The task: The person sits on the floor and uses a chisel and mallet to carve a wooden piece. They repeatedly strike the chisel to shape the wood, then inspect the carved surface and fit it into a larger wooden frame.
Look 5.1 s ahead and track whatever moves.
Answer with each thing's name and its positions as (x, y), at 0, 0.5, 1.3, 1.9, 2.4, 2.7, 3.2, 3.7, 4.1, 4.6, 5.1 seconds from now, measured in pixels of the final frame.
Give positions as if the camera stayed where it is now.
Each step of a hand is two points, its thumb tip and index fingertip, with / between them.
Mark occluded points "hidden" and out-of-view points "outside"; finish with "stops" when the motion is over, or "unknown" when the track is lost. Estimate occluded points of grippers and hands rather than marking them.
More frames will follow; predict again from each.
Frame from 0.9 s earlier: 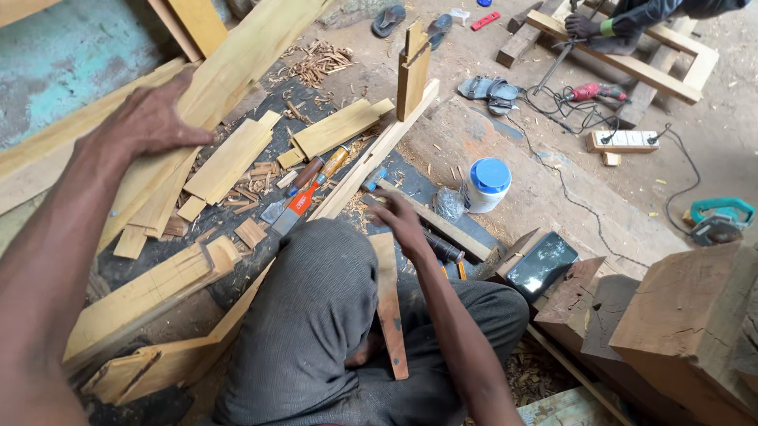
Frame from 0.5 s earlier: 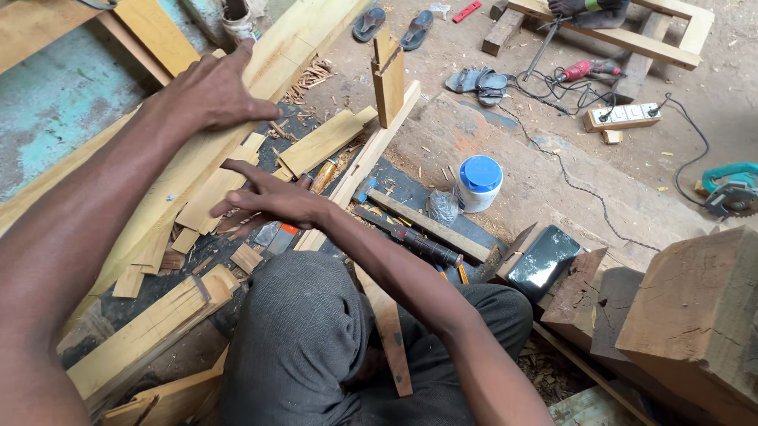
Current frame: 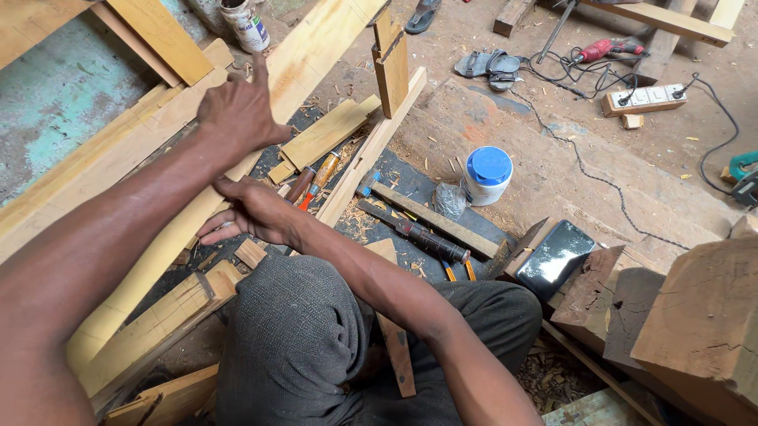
long pale wooden plank: (246, 151) (233, 196) (230, 188) (196, 210) (213, 214) (204, 223) (190, 232) (221, 224) (245, 217) (214, 236) (263, 200)
wooden frame rail with crosspieces: (348, 187) (348, 187) (348, 187) (348, 187) (348, 187) (348, 187) (348, 187) (348, 187) (332, 190) (330, 203) (330, 203)
left hand: (283, 135)/(248, 45) (286, 144)/(252, 58) (276, 151)/(255, 67) (103, 394)/(71, 354) (146, 363)/(115, 324) (130, 378)/(105, 333) (95, 369)/(56, 344) (134, 425)/(149, 414) (169, 400)/(180, 394) (167, 357)/(146, 352) (207, 323)/(172, 300)
right hand: (218, 176)/(199, 192) (237, 194)/(214, 202) (244, 180)/(220, 184) (256, 164)/(228, 171) (268, 157)/(243, 164) (261, 169)/(240, 169) (253, 172)/(242, 171) (250, 185)/(241, 183) (267, 185)/(258, 184) (302, 168)/(309, 169) (193, 117)/(200, 99)

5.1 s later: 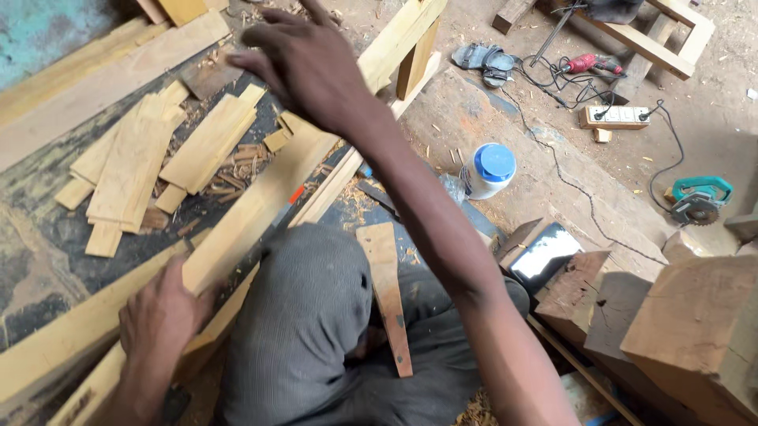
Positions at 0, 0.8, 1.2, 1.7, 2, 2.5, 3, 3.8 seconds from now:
long pale wooden plank: (290, 166) (298, 146) (305, 132) (330, 117) (336, 96) (336, 42) (303, 54) (331, 67)
wooden frame rail with crosspieces: (338, 178) (338, 180) (333, 181) (347, 168) (362, 148) (368, 136) (377, 148) (420, 133)
left hand: (222, 284)/(184, 257) (219, 273)/(182, 247) (224, 271)/(181, 253) (265, 231)/(221, 207) (322, 152)/(286, 119) (351, 63)/(320, 48) (334, 43)/(306, 34) (320, 83)/(318, 77)
right hand: (258, 66)/(263, 48) (322, 199)/(335, 204) (307, 206)/(327, 206) (327, 185)/(335, 189) (342, 167)/(353, 163) (345, 167)/(347, 171) (371, 171)/(357, 179) (438, 137)/(425, 143)

